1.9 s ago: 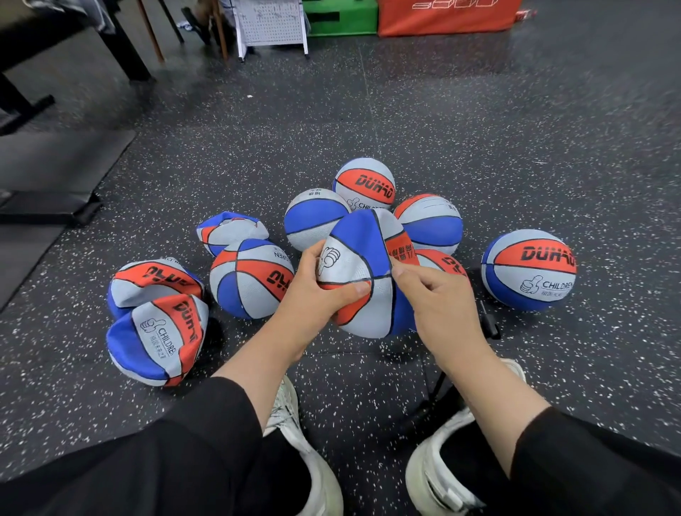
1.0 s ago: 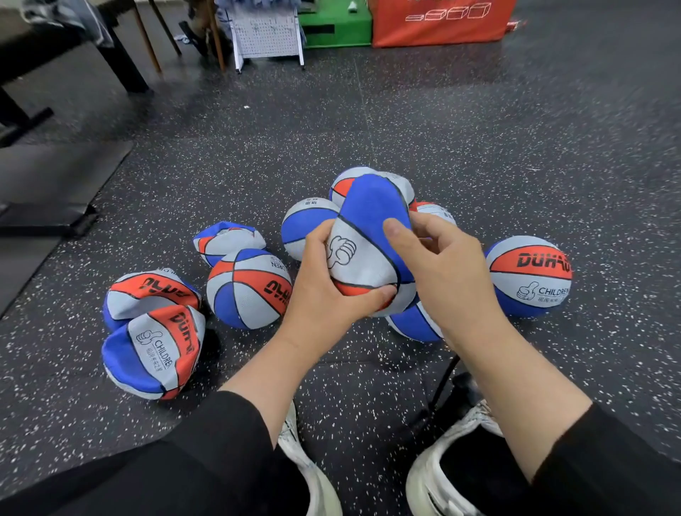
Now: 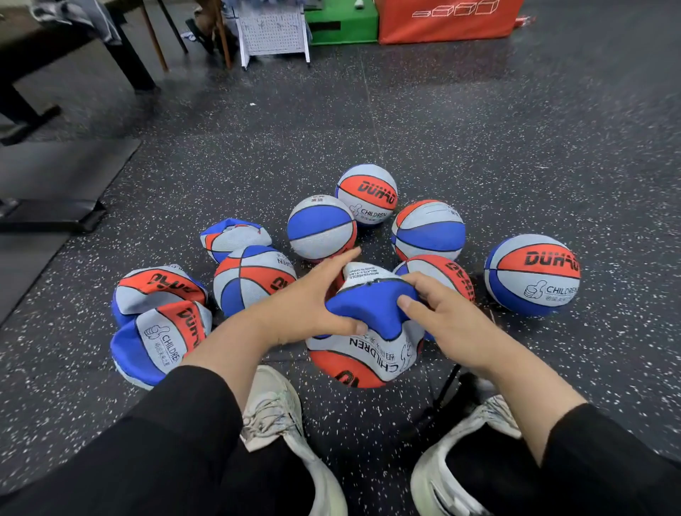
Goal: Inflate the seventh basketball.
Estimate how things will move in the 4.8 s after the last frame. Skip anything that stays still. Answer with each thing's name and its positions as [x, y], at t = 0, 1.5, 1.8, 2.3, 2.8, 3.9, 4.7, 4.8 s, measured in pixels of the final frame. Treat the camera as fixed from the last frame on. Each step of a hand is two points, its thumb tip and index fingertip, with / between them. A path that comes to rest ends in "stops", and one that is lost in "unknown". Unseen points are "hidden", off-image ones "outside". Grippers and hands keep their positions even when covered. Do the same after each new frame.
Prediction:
red, blue and grey mini basketball: [367, 325] [381, 343] [383, 337] [387, 345] [390, 351] [371, 363] [374, 355] [375, 356]
black hand pump with hose: [464, 394] [456, 414] [440, 428] [433, 439] [430, 449] [442, 448] [443, 438] [444, 440]
left hand: [367, 329]/[363, 251] [378, 365]/[352, 320] [381, 353]/[352, 311] [389, 355]/[362, 312] [395, 358]/[369, 317] [399, 367]/[377, 337] [400, 357]/[378, 332] [401, 358]/[379, 332]
right hand: [399, 299]/[385, 290] [433, 339]/[441, 323] [425, 328]/[420, 315] [425, 323]/[415, 326] [421, 323]/[416, 332] [404, 334]/[409, 340] [418, 323]/[414, 333] [418, 324]/[414, 334]

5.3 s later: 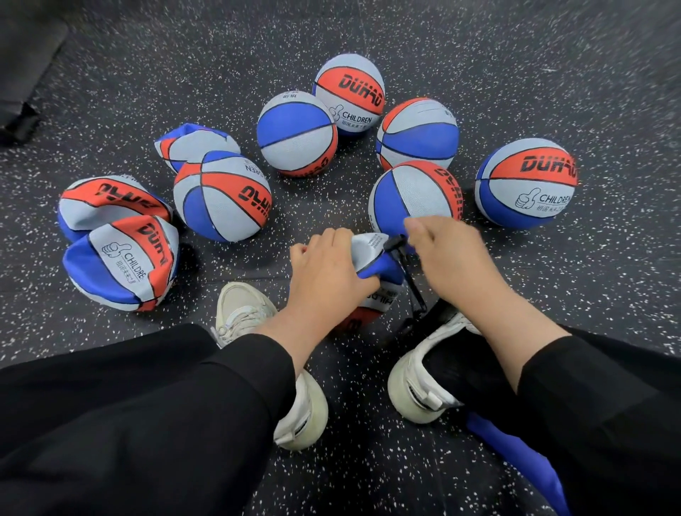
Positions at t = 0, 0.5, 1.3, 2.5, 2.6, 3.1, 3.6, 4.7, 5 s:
black hand pump with hose: [436, 316] [432, 320] [438, 315] [450, 285] [447, 290] [440, 304] [428, 316] [446, 289] [438, 312]
left hand: [377, 274]/[353, 247] [364, 276]/[329, 239] [380, 287]/[343, 230] [381, 293]/[343, 227] [380, 292]/[343, 227] [382, 299]/[344, 230] stops
right hand: [412, 218]/[420, 247] [426, 282]/[436, 290] [473, 319]/[463, 320] [466, 198]/[445, 198] [468, 208]/[456, 210] [446, 247]/[435, 242] [447, 303]/[445, 303] [460, 208]/[440, 208] [456, 256]/[453, 261]

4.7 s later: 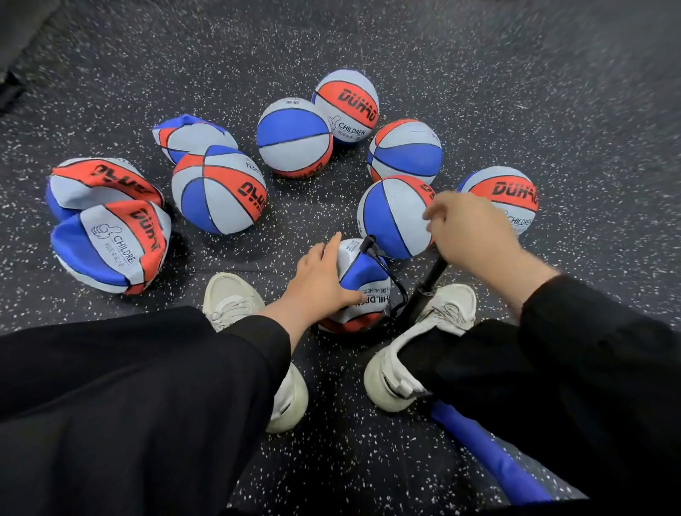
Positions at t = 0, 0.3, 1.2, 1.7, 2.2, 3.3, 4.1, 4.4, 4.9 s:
black hand pump with hose: [425, 290] [415, 311] [406, 319] [424, 297] [421, 299] [429, 288] [431, 288] [409, 310] [428, 286]
right hand: [441, 221]/[424, 219] [435, 262]/[431, 267] [420, 284]/[418, 285] [447, 234]/[435, 232] [437, 248]/[421, 242] [419, 202]/[455, 232] [443, 214]/[426, 215] [419, 267]/[415, 271] [442, 211]/[427, 213]

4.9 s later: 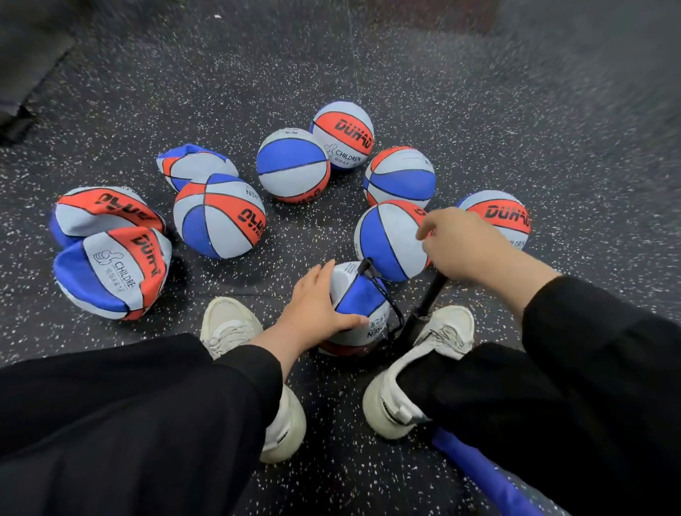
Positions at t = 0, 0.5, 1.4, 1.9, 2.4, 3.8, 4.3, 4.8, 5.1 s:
black hand pump with hose: [424, 310] [407, 334] [408, 333] [404, 336] [423, 312] [407, 335] [407, 332] [422, 313] [426, 319]
left hand: [366, 319]/[329, 258] [363, 319]/[325, 258] [355, 318]/[318, 264] [357, 316]/[319, 262] [357, 316]/[319, 262] [355, 319]/[314, 262] stops
right hand: [435, 237]/[421, 239] [418, 292]/[413, 297] [421, 291]/[413, 292] [415, 291]/[415, 298] [434, 235]/[426, 238] [414, 291]/[411, 289] [419, 274]/[416, 271] [434, 242]/[424, 231] [434, 250]/[438, 261]

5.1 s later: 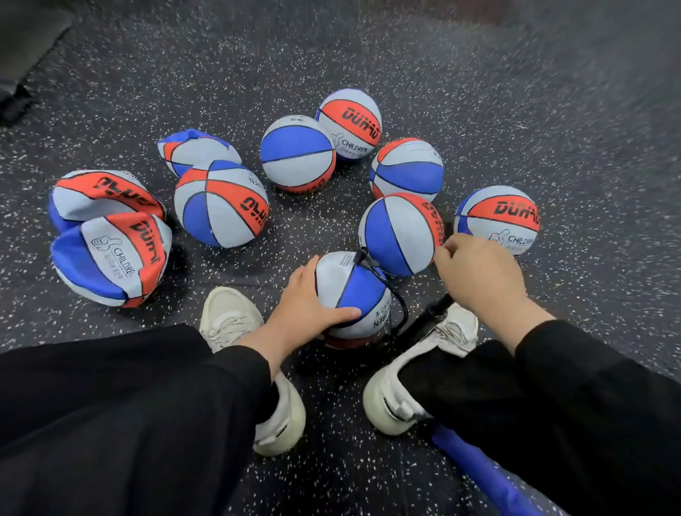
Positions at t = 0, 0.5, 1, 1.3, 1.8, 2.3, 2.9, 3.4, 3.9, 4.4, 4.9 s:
black hand pump with hose: [431, 316] [428, 309] [423, 320] [422, 325] [427, 318] [430, 311] [429, 311] [423, 317] [415, 331] [428, 320] [438, 307]
left hand: [360, 314]/[316, 256] [360, 312]/[316, 255] [360, 313]/[315, 257] [361, 312]/[316, 256] [359, 310]/[315, 255] [360, 311]/[315, 255] [360, 309]/[315, 254] [360, 310]/[317, 255] [357, 314]/[314, 258] [356, 317]/[315, 256] [359, 306]/[333, 252]
right hand: [442, 245]/[445, 257] [439, 225]/[429, 223] [431, 264]/[423, 258] [436, 271]/[435, 270] [440, 253]/[437, 251] [445, 232]/[437, 231] [409, 242]/[431, 244] [406, 258]/[422, 253] [403, 288]/[419, 286] [404, 232]/[422, 228] [341, 266]/[361, 271]

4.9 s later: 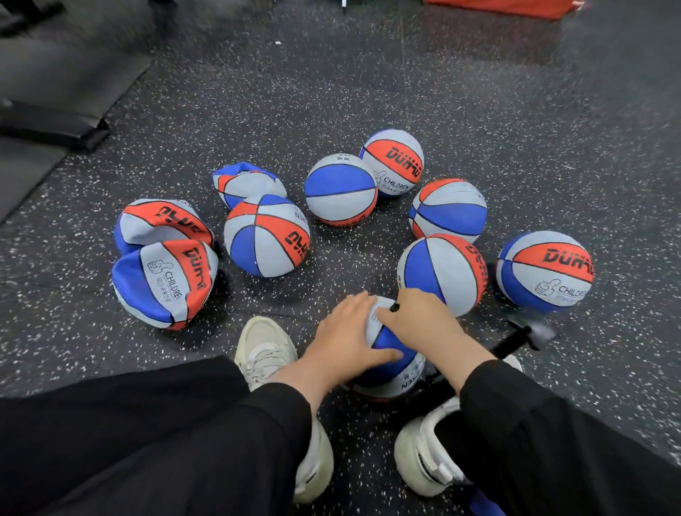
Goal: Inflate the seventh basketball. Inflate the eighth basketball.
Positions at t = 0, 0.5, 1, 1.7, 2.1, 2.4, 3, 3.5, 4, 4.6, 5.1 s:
red, blue and grey mini basketball: [383, 349] [386, 351] [359, 327] [354, 274] [355, 261] [356, 252] [360, 242] [371, 239] stops
red, blue and grey mini basketball: [267, 236] [267, 236] [267, 236] [267, 236] [275, 234] [280, 233] [285, 228] stops
left hand: [398, 351]/[373, 292] [403, 363]/[380, 295] [350, 302]/[311, 292] [306, 225]/[295, 216] [292, 228]/[250, 201] [292, 225]/[244, 206] [292, 209]/[238, 209] [295, 215]/[253, 214] [236, 203]/[238, 206] [246, 200]/[235, 184] [234, 185]/[231, 188]
right hand: [382, 309]/[402, 316] [389, 310]/[411, 319] [398, 292]/[413, 318] [346, 277]/[351, 259] [351, 259]/[364, 240] [353, 260]/[364, 234] [346, 242]/[361, 231] [348, 239]/[361, 231] [295, 248]/[289, 211] stops

